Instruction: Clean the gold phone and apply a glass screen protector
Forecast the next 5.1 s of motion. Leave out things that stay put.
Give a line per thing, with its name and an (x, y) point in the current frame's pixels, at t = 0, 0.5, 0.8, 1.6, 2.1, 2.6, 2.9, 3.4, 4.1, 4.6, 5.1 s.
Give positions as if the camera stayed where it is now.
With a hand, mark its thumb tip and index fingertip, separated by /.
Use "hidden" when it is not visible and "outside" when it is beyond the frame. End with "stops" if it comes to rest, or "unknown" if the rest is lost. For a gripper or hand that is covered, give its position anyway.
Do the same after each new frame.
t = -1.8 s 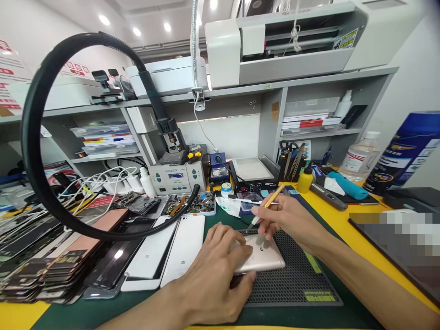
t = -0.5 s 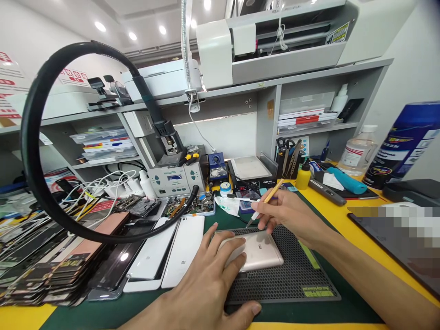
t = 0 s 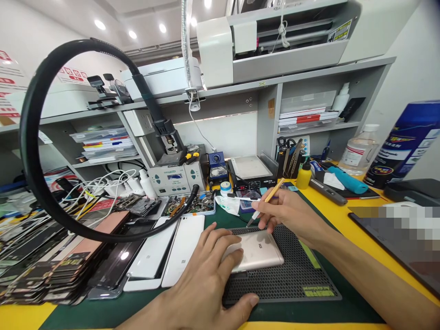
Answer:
left hand: (248, 296)/(250, 258) (253, 310)/(255, 263) (258, 308)/(257, 258) (258, 307)/(256, 259) (255, 303)/(253, 259) (254, 301)/(255, 267) (256, 313)/(257, 267) (250, 299)/(251, 264) (258, 319)/(258, 267) (247, 294)/(255, 266) (237, 264)/(235, 258)

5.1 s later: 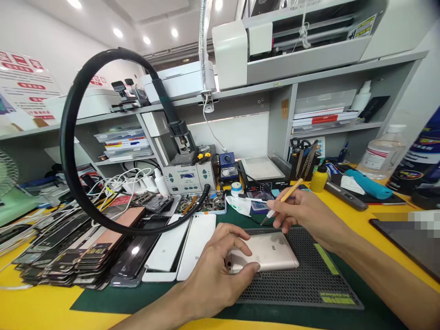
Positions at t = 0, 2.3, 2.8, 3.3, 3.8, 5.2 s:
gold-handled craft knife: (281, 202) hidden (275, 215) (276, 223) (278, 219) (310, 243)
left hand: (252, 264)/(250, 258) outside (152, 261)/(149, 257) (223, 306)/(217, 305) (263, 238)/(252, 259) (268, 288)/(262, 244)

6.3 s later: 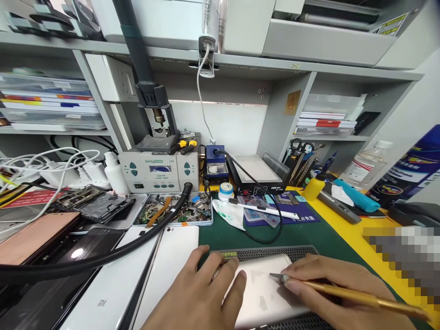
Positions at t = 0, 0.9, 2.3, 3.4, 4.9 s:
gold-handled craft knife: (337, 292) (273, 235) (273, 237) (272, 234) (269, 248)
right hand: (286, 284)/(286, 285) (259, 245)/(266, 241) (257, 242)/(263, 235) (254, 245)/(262, 235) (253, 257)/(255, 242)

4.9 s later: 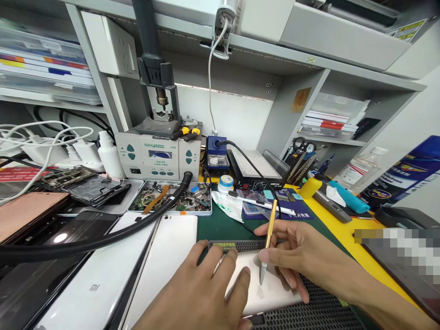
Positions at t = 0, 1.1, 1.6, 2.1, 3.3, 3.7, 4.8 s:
right hand: (254, 248)/(254, 234) (254, 255)/(255, 236) (254, 255)/(254, 235) (253, 251)/(255, 238) (251, 257)/(254, 244) (249, 256)/(254, 246) (251, 253)/(255, 245)

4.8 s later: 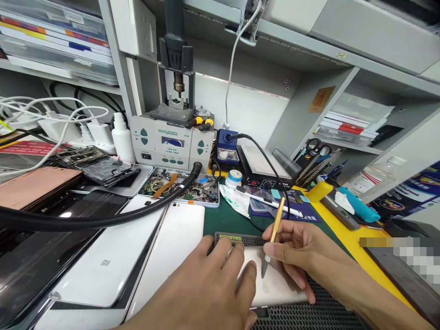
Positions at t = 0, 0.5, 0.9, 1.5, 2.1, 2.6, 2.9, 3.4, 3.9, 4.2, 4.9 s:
gold-handled craft knife: (274, 237) (273, 240) (274, 238) (288, 245) (296, 252) (296, 250) (296, 246) (297, 249) (305, 245) (310, 256) (305, 253)
left hand: (260, 306)/(253, 263) (257, 305)/(251, 264) (256, 307)/(251, 264) (256, 304)/(249, 264) (264, 291)/(258, 273) (251, 270)/(249, 280) (243, 269)/(248, 284) (255, 284)/(248, 301) (248, 284)/(244, 304) (250, 290)/(248, 310) (265, 297)/(254, 312)
right hand: (259, 249)/(261, 242) (260, 255)/(262, 245) (261, 251)/(262, 244) (273, 260)/(280, 257) (278, 255)/(271, 260) (277, 246)/(273, 264) (278, 238)/(281, 266) (280, 253)/(290, 261) (302, 240)/(306, 249) (305, 244)/(312, 259) (297, 243)/(303, 257)

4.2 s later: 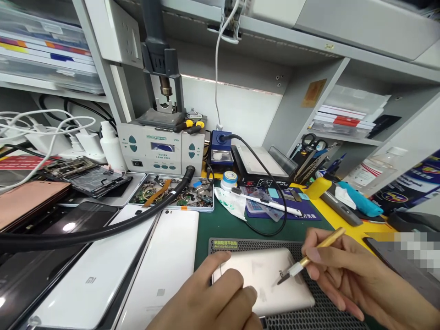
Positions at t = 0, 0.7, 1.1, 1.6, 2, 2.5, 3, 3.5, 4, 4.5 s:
gold-handled craft knife: (308, 258) (302, 256) (299, 254) (298, 254) (298, 252) (298, 252) (297, 253) (297, 254) (296, 250) (295, 248)
left hand: (245, 300)/(244, 322) (260, 307)/(249, 324) (263, 308)/(255, 318) (260, 307)/(252, 320) (263, 308)/(254, 317) (264, 311)/(254, 316) (263, 315)/(251, 322) (263, 315)/(254, 320) (261, 325)/(251, 325) (248, 313)/outside
right hand: (303, 246)/(310, 261) (293, 246)/(301, 260) (290, 242)/(300, 258) (288, 251)/(298, 263) (289, 248)/(299, 261) (292, 243)/(300, 260) (288, 247)/(299, 259) (285, 248)/(300, 258) (285, 244)/(299, 260) (293, 234)/(291, 246)

